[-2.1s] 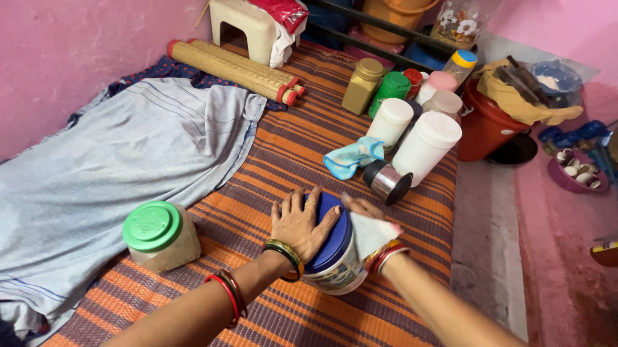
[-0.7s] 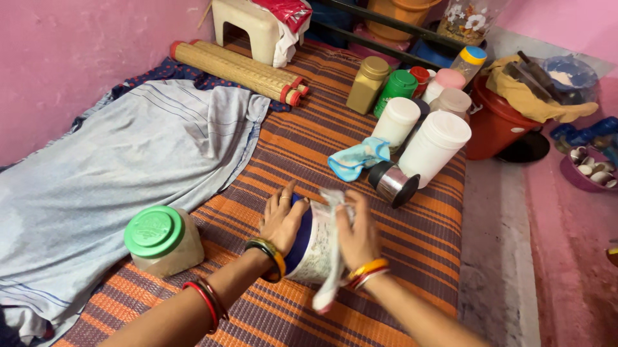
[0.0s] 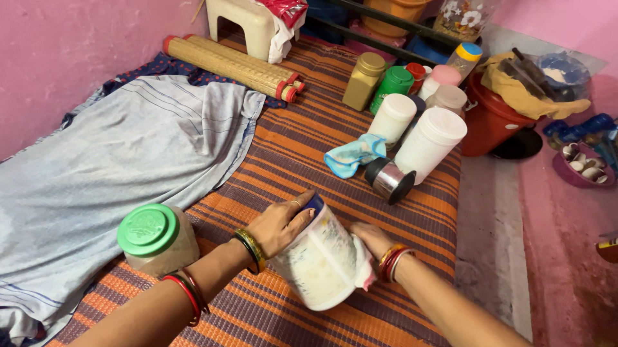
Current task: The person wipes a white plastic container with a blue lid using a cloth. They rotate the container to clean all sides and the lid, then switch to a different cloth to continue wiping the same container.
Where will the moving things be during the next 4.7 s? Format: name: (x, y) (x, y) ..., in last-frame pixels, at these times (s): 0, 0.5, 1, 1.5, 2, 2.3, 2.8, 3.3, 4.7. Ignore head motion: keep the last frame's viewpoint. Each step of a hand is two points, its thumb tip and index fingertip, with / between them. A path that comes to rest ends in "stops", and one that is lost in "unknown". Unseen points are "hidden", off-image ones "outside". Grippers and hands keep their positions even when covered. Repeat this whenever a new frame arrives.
white plastic container with blue lid: (317, 256) (304, 260) (320, 270) (325, 228) (322, 241) (329, 221) (327, 257) (330, 221) (336, 229)
white-grey cloth with red stripe: (363, 262) (320, 248) (367, 267) (306, 237) (358, 223) (302, 222) (384, 247) (310, 235) (323, 214)
left hand: (311, 208)/(313, 188) (308, 199)/(311, 190) (305, 272)/(321, 210) (307, 259)/(324, 182) (292, 252)/(321, 184) (303, 234)/(313, 205) (295, 259)/(331, 214) (299, 237)/(320, 181) (308, 238)/(314, 202)
right hand: (343, 219)/(336, 226) (312, 254)/(316, 222) (342, 233)/(336, 236) (306, 243)/(305, 225) (341, 195)/(332, 193) (302, 239)/(300, 209) (353, 226)/(343, 221) (308, 246)/(307, 220) (315, 239)/(315, 212)

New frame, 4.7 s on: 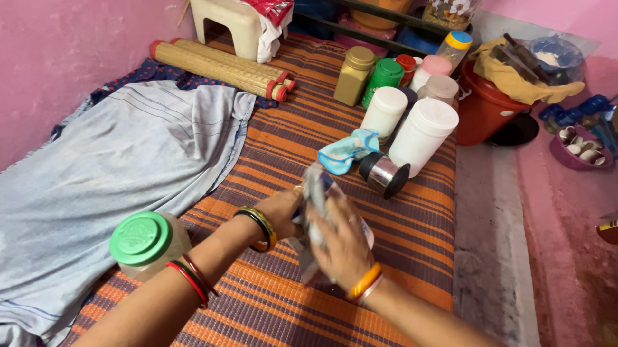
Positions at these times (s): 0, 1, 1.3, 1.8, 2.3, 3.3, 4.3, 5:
white plastic container with blue lid: (333, 227) (319, 233) (321, 239) (323, 232) (322, 239) (308, 263) stops
white-grey cloth with red stripe: (315, 214) (360, 219) (384, 189) (399, 193) stops
light blue cloth: (348, 150) (348, 150) (348, 150) (343, 150) (347, 158) (315, 275) (331, 236) (318, 256)
left hand: (306, 237)/(310, 201) (341, 225)/(329, 173) (340, 241)/(346, 191) (349, 226)/(349, 187) (348, 237)/(352, 195) (290, 210)/(287, 200) (291, 207)/(300, 204) (286, 210)/(300, 211)
right hand: (312, 239)/(311, 211) (388, 186)/(366, 191) (409, 160)/(415, 163) (364, 161)/(363, 147) (367, 139)/(370, 130) (316, 260)/(307, 231) (310, 229)/(312, 204) (296, 247)/(298, 220)

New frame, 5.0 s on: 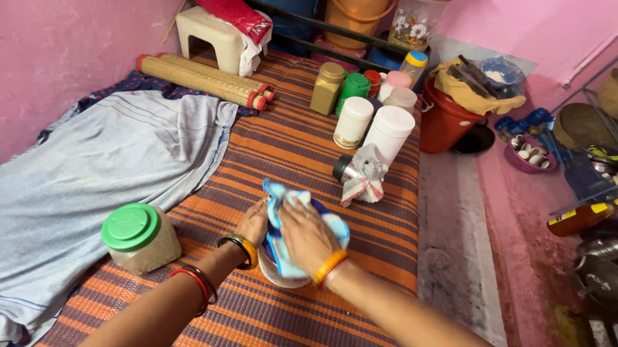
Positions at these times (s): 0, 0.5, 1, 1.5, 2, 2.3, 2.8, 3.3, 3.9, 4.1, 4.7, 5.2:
white plastic container with blue lid: (288, 249) (289, 249) (295, 232) (291, 255) (297, 246) (308, 238) (322, 234) (323, 231) (320, 238) (323, 233) (320, 242) (328, 233)
light blue cloth: (297, 227) (300, 214) (290, 257) (287, 223) (298, 209) (292, 243) (298, 243) (300, 229) (317, 202) (332, 196) (321, 204) (314, 203)
left hand: (269, 202)/(282, 204) (272, 201)/(280, 210) (251, 187)/(287, 199) (254, 183)/(283, 199) (257, 185)/(290, 200) (281, 202)/(293, 210) (290, 203)/(287, 200) (286, 208)/(288, 203) (304, 219)/(296, 202) (306, 215)/(288, 198) (301, 200)/(304, 193) (296, 209)/(292, 200)
right hand: (279, 230)/(280, 207) (290, 210)/(287, 195) (277, 274)/(266, 260) (270, 214)/(279, 194) (305, 205)/(297, 191) (283, 249)/(285, 220) (294, 247)/(293, 221) (301, 235)/(301, 212) (332, 206)/(327, 188) (340, 198)/(343, 180) (337, 217)/(332, 199) (322, 221)/(313, 201)

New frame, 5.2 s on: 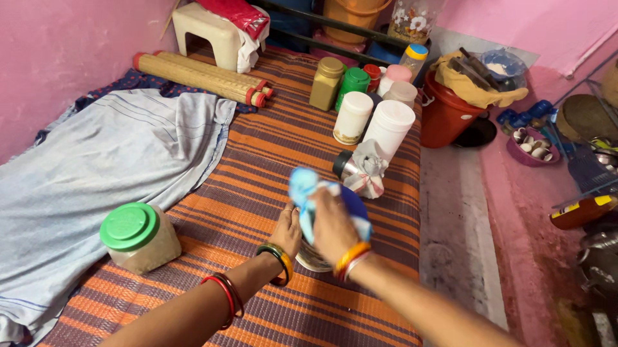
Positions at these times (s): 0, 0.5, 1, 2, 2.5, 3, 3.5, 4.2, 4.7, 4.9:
white plastic container with blue lid: (328, 229) (338, 221) (324, 226) (315, 235) (317, 237) (327, 233) (274, 231) (267, 245) (270, 244) (274, 239)
light blue cloth: (313, 200) (306, 213) (336, 189) (325, 199) (319, 206) (358, 202) (268, 199) (260, 201) (270, 205) (276, 221)
left hand: (296, 206)/(291, 197) (308, 216)/(300, 199) (292, 208)/(295, 213) (293, 195)/(292, 191) (295, 198)/(297, 189) (311, 218)/(322, 188) (283, 244)/(288, 195) (264, 242)/(273, 209) (264, 238)/(271, 200) (267, 232)/(268, 188)
right hand: (322, 218)/(312, 198) (316, 223)/(300, 199) (345, 196)/(340, 173) (340, 208)/(325, 191) (330, 226)/(316, 207) (356, 192)/(346, 191) (293, 215)/(277, 202) (283, 216)/(267, 188) (284, 227)/(272, 199) (297, 240)/(278, 213)

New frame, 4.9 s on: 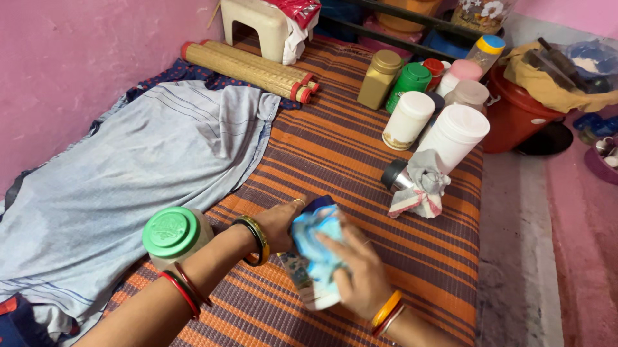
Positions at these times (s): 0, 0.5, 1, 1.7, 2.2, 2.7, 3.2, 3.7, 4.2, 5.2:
white plastic container with blue lid: (315, 258) (334, 247) (330, 246) (325, 248) (328, 240) (330, 251) (316, 250) (318, 250) (328, 248) (332, 268)
light blue cloth: (320, 243) (374, 248) (347, 208) (340, 195) (314, 240) (371, 250) (329, 229) (319, 210) (362, 229) (376, 255)
left hand: (308, 251)/(310, 200) (307, 254)/(333, 198) (307, 253)/(325, 189) (290, 253)/(316, 195) (295, 248)/(319, 192) (294, 249)/(325, 202) (309, 256)/(327, 201) (308, 253)/(327, 219) (304, 259)/(332, 188) (298, 282)/(347, 228)
right hand: (342, 266)/(322, 233) (370, 217)/(354, 227) (349, 218)/(345, 207) (338, 193)/(329, 193) (311, 259)/(307, 234) (368, 218)/(347, 228) (330, 242)/(332, 213) (314, 234)/(319, 194) (354, 196)/(333, 211) (365, 221)/(339, 237)

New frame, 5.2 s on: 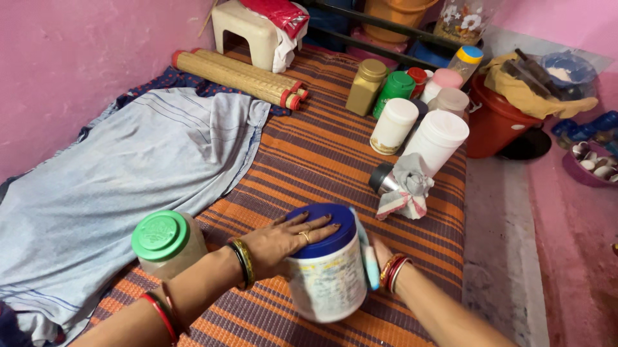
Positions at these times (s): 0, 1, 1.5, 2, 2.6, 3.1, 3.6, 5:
white plastic container with blue lid: (324, 264) (315, 251) (325, 240) (309, 226) (313, 241) (307, 249) (310, 235) (318, 233)
light blue cloth: (367, 253) (319, 206) (356, 222) (319, 246) (345, 218) (335, 222) (313, 241) (356, 225)
left hand: (291, 278)/(338, 224) (303, 256)/(325, 208) (301, 252)/(316, 176) (292, 243)/(299, 183) (307, 224)/(299, 203) (300, 203)/(293, 197) (302, 189)/(295, 203) (311, 198)/(304, 202)
right hand: (357, 220)/(331, 236) (318, 216)/(324, 195) (356, 203)/(343, 213) (325, 262)/(323, 231) (347, 220)/(339, 220) (341, 218)/(332, 219) (314, 273)/(307, 264) (366, 210)/(353, 208)

